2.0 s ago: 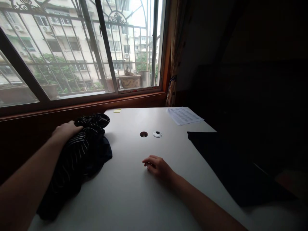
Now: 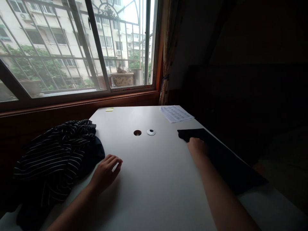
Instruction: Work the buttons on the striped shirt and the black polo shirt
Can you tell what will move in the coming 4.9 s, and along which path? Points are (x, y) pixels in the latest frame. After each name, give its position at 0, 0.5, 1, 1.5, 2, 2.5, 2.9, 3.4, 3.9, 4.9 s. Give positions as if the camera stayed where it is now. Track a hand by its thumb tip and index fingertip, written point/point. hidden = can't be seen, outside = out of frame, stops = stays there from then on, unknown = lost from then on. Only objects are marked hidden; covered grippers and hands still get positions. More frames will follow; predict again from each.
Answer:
black polo shirt: (219, 158) (161, 161) (136, 181) (132, 180) (130, 181) (134, 175) (113, 184) (143, 159) (159, 158) (144, 167)
left hand: (120, 163)/(122, 164) (125, 169)/(128, 161) (127, 169)/(120, 152) (112, 158)/(113, 156) (114, 157)/(116, 155) (119, 170)/(123, 160) (100, 149)/(103, 144) (116, 129)/(124, 121) (145, 182)/(150, 177) (124, 191)/(134, 181)
right hand: (190, 143)/(190, 145) (149, 156)/(147, 156) (143, 154)/(141, 153) (162, 137)/(162, 136) (141, 161)/(138, 155) (155, 141)/(153, 138) (159, 147)/(159, 143) (187, 127)/(189, 125) (192, 130)/(194, 129) (165, 153)/(164, 151)

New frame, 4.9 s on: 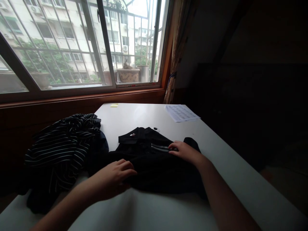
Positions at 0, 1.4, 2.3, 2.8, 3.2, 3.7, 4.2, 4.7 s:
black polo shirt: (152, 164) (145, 184) (144, 183) stops
left hand: (128, 185)/(139, 176) (108, 182)/(112, 183) (138, 146)/(137, 147) (145, 154)/(145, 156) (145, 150)/(145, 149) (147, 157)/(146, 156) (145, 151)/(143, 152) (148, 157)/(146, 156)
right hand: (171, 152)/(169, 150) (188, 134)/(189, 135) (148, 170)/(154, 172) (150, 158)/(149, 157) (151, 152)/(151, 154) (150, 152)/(148, 154) (151, 153)/(149, 152) (153, 150)/(149, 150)

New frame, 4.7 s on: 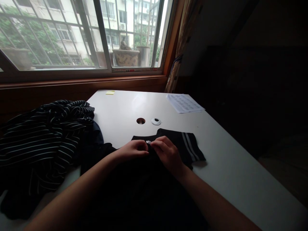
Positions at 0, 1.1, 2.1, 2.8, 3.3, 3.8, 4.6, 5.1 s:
left hand: (150, 154)/(147, 152) (147, 143)/(147, 144) (147, 146)/(143, 143) (147, 145)/(141, 143) (149, 146)/(140, 143) (148, 146)/(139, 144) (146, 147)/(145, 147) (143, 145)/(148, 141)
right hand: (155, 146)/(151, 146) (151, 149)/(150, 146) (150, 150)/(147, 149) (151, 149)/(147, 148) (151, 150)/(149, 149) (153, 151)/(149, 149) (154, 147)/(150, 143) (161, 143)/(155, 141)

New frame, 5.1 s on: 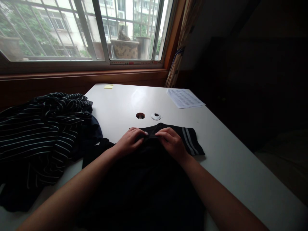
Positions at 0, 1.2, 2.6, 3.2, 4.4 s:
left hand: (143, 139)/(148, 136) (143, 136)/(145, 136) (135, 126)/(135, 127) (136, 130)/(139, 127) (147, 139)/(142, 144)
right hand: (161, 137)/(155, 136) (169, 130)/(167, 128) (172, 128)/(170, 127) (171, 128)/(170, 128) (159, 139)/(159, 135)

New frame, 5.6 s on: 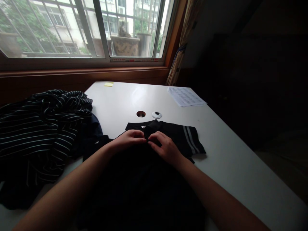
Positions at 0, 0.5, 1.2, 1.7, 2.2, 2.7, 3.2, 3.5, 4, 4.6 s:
left hand: (148, 141)/(144, 142) (148, 141)/(145, 143) (148, 141)/(146, 142) (148, 140)/(148, 141) (148, 140)/(146, 141) (149, 141)/(147, 142) (149, 140)/(147, 141) (150, 144)/(150, 144) (148, 146)/(148, 142) (144, 142)/(151, 138)
right hand: (150, 143)/(150, 141) (151, 143)/(152, 143) (151, 142)/(152, 142) (152, 141)/(152, 142) (151, 141)/(152, 142) (151, 141)/(151, 142) (153, 138)/(152, 138) (157, 140)/(148, 131) (159, 138)/(152, 132) (164, 133)/(158, 130)

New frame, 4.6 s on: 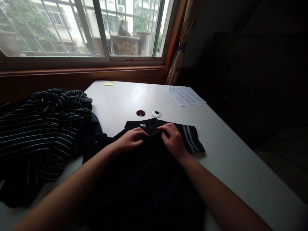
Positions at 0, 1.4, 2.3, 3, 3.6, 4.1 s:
left hand: (144, 141)/(151, 137) (142, 136)/(142, 137) (139, 136)/(139, 137) (140, 138)/(149, 131) (143, 137)/(146, 133) (143, 137)/(142, 133)
right hand: (163, 132)/(158, 129) (164, 131)/(160, 129) (169, 129)/(165, 127) stops

